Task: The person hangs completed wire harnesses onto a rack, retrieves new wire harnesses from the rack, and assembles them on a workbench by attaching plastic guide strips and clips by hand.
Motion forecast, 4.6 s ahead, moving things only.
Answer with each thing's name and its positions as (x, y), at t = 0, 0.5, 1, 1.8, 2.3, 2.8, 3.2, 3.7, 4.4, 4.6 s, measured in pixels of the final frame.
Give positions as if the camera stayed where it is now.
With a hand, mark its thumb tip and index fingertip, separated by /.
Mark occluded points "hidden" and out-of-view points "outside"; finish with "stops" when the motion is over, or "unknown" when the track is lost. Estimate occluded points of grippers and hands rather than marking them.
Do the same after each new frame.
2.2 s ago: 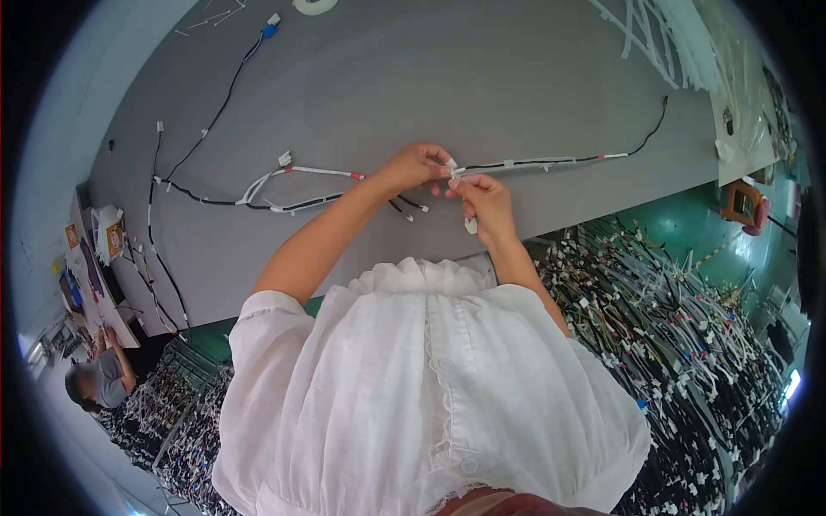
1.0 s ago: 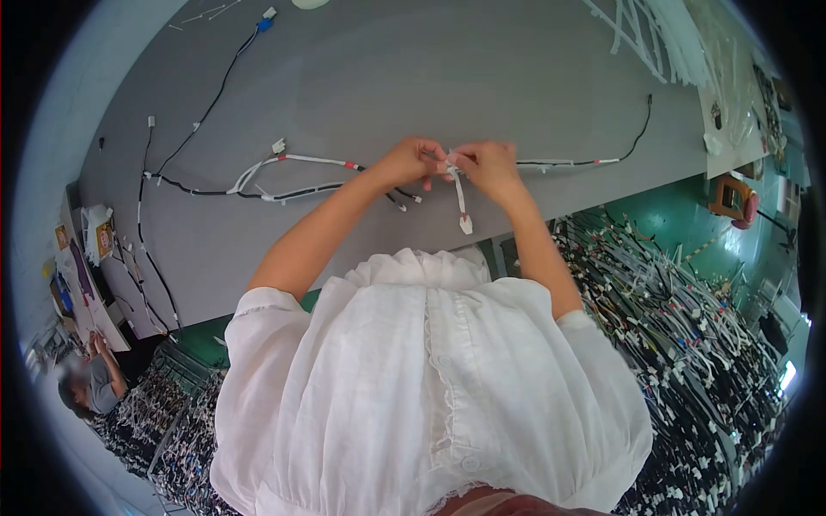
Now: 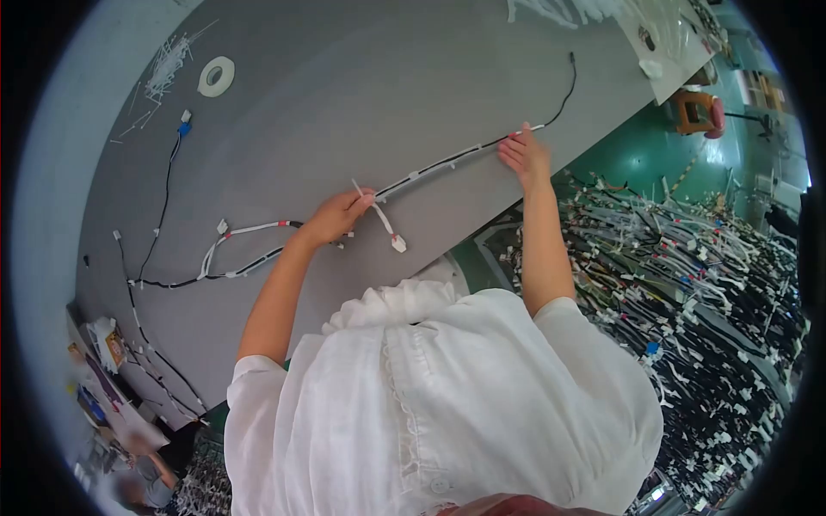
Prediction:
black branched wire harness with guide strip: (274, 253) (293, 242) (291, 246) (266, 258) (276, 272) (276, 266) (243, 307) (181, 326) outside outside
left hand: (371, 197)/(375, 200) (374, 201)/(377, 194) (373, 206)/(379, 191) (356, 199)/(363, 204) (358, 224)/(361, 214) (364, 229)/(368, 225) (207, 301)/(202, 287) (197, 371)/(199, 366) outside outside
right hand: (522, 127)/(512, 134) (509, 115)/(503, 111) (517, 112)/(509, 111) (357, 201)/(354, 198) (352, 201)/(354, 198) (362, 214)/(363, 212) (247, 250)/(238, 236) (189, 330)/(189, 321) outside outside

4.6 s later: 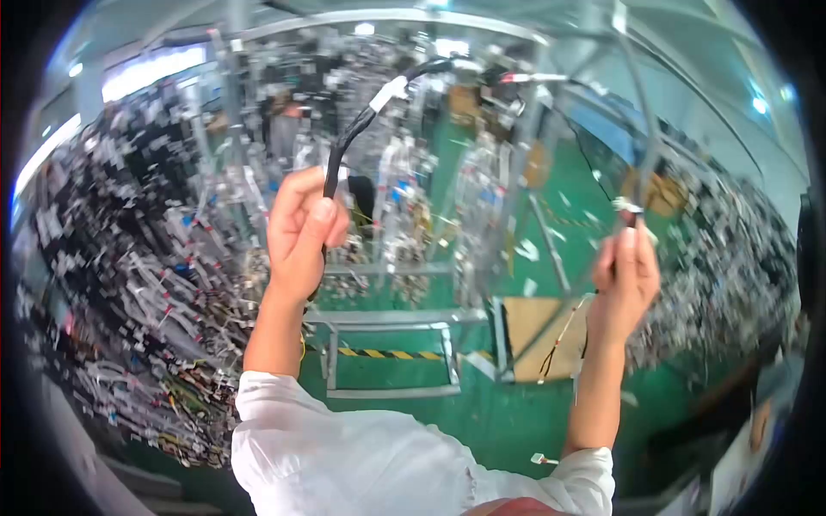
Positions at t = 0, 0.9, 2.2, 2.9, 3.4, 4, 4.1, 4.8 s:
black branched wire harness with guide strip: (629, 219) (260, 193) hidden hidden hidden hidden hidden hidden
black and white branched wire harness: hidden hidden (726, 198) (720, 199) (729, 172) (773, 185) (777, 187) (803, 281)
left hand: (325, 206)/(335, 170) (221, 188)/(210, 195) (664, 237)/(669, 233) (671, 232)/(677, 222) (692, 185)/(695, 168) (701, 152)/(698, 142) (704, 162)/(702, 154) (743, 168)/(743, 162)
right hand: (628, 234)/(623, 210) (274, 179)/(274, 156) (735, 181)/(736, 184) (723, 186)/(725, 187) (740, 167)/(737, 158) (785, 194)/(794, 184) (779, 204)/(785, 192) unknown

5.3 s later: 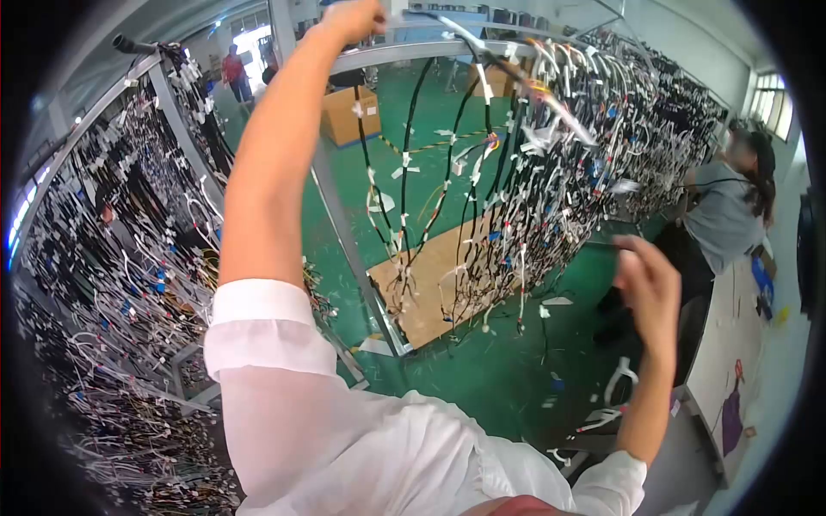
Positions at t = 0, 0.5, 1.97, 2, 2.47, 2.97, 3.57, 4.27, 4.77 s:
left hand: (380, 22)/(376, 13) (705, 134)/(717, 116) unknown

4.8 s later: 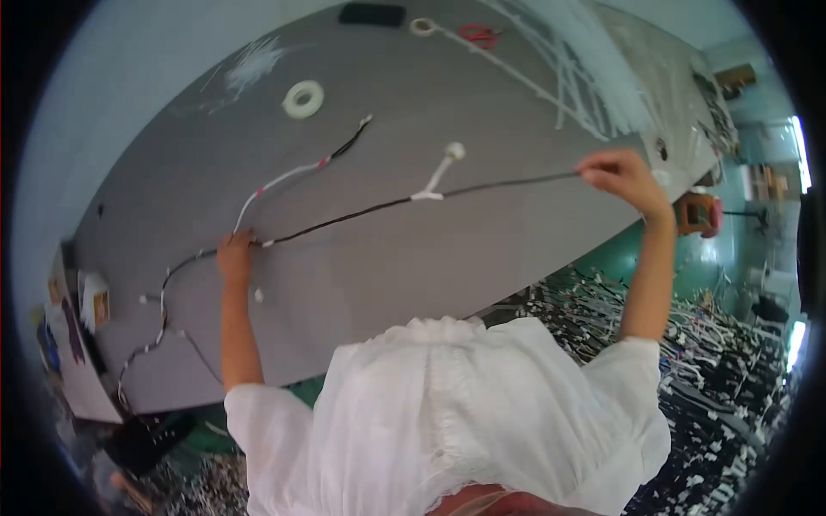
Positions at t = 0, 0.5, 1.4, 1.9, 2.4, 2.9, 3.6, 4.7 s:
black and white branched wire harness: (245, 244) (251, 246) (266, 265) (262, 274) (265, 278) (270, 269) (260, 267) (260, 265)
long white plastic guide strip: (514, 72) (501, 69) (416, 272) (387, 283) (381, 271) (378, 268) (401, 262) (399, 257)
left hand: (251, 246)/(250, 237) (255, 249)/(254, 246) (278, 264)/(279, 257) (282, 279)/(280, 272) (284, 284)/(283, 273) (291, 270)/(288, 260) (334, 274)/(333, 270) (333, 271)/(336, 264)
right hand: (582, 178)/(579, 176) (531, 86)/(531, 81) (446, 268)/(441, 264) (349, 269)/(338, 253) (343, 275)/(334, 270) (352, 276)/(339, 272) (391, 270)/(382, 264) (358, 269)/(353, 263)

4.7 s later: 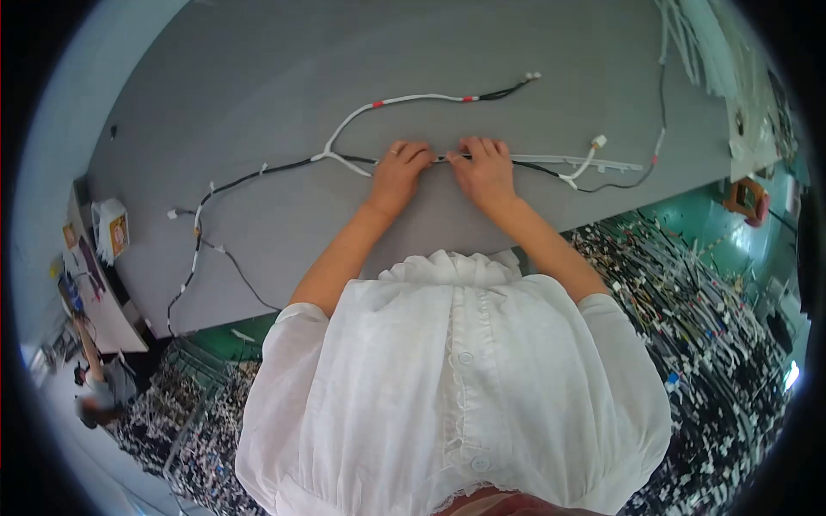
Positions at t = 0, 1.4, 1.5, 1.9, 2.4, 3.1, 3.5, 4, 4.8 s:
black and white branched wire harness: (328, 154) (347, 146) (347, 146) (352, 143) (352, 149) (328, 150) (340, 146) (402, 126) (393, 124)
long white plastic guide strip: (514, 157) (538, 159) (541, 159) (541, 161) (544, 163) (531, 162) (542, 161) (558, 160) (553, 158)
left hand: (424, 164)/(430, 155) (532, 171)/(545, 163) (535, 168)/(548, 160) (529, 166)/(551, 164) (527, 166)/(555, 163) (525, 165)/(554, 164) (551, 169)/(570, 165) (564, 166)/(577, 164) (571, 166)/(575, 158)
right hand: (460, 164)/(455, 157) (574, 177)/(579, 182) (576, 172)/(580, 176) (569, 176)/(574, 171) (566, 175)/(571, 170) (559, 174)/(563, 173) (633, 193)/(634, 178) (644, 172)/(645, 173) (644, 172)/(650, 161)

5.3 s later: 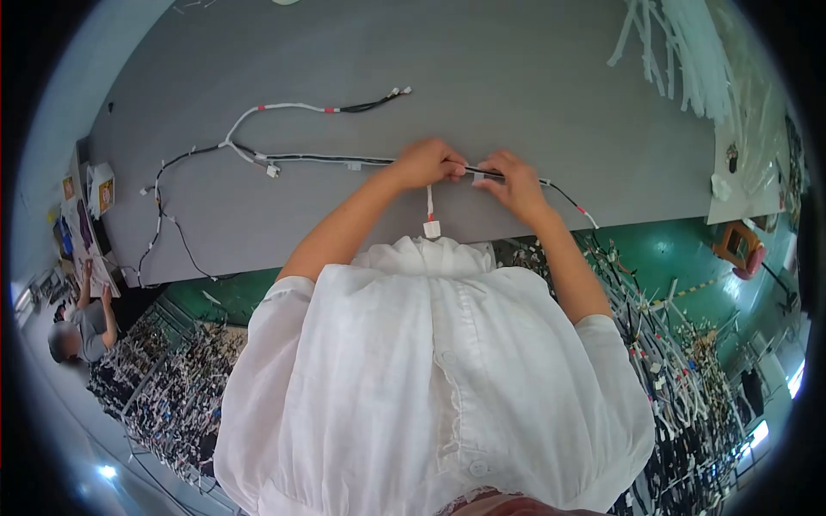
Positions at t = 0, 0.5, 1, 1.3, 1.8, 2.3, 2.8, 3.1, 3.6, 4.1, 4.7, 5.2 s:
black and white branched wire harness: (228, 142) (222, 146) (222, 150) (223, 148) (222, 149) (217, 152) (230, 143) (235, 140) (224, 155) (238, 163) (246, 167) (240, 175)
long white plastic guide strip: (413, 164) (395, 167) (402, 159) (403, 156) (402, 157) (378, 129) (356, 148) (356, 152) (353, 142) (333, 156) (341, 159) (333, 162)
white cable tie: hidden hidden hidden hidden hidden hidden hidden hidden hidden hidden outside (262, 218)
left hand: (462, 173)/(464, 166) (460, 174)/(462, 169) (461, 166)/(464, 159) (462, 165)/(465, 157) (461, 164)/(464, 158) (331, 129)/(337, 117) (335, 152)/(339, 146) (338, 155)/(340, 152) (268, 168)/(269, 171) (269, 178)/(276, 177) (276, 184)/(285, 178) (267, 183)/(281, 179)
right hand: (478, 182)/(485, 168) (473, 171)/(482, 170) (481, 172)/(483, 163) (478, 169)/(484, 159) (478, 162)/(483, 162) (417, 135)/(419, 110) (360, 153)/(367, 139) (350, 151)/(361, 150) (339, 135)/(349, 130) outside outside (261, 209)/(257, 206)

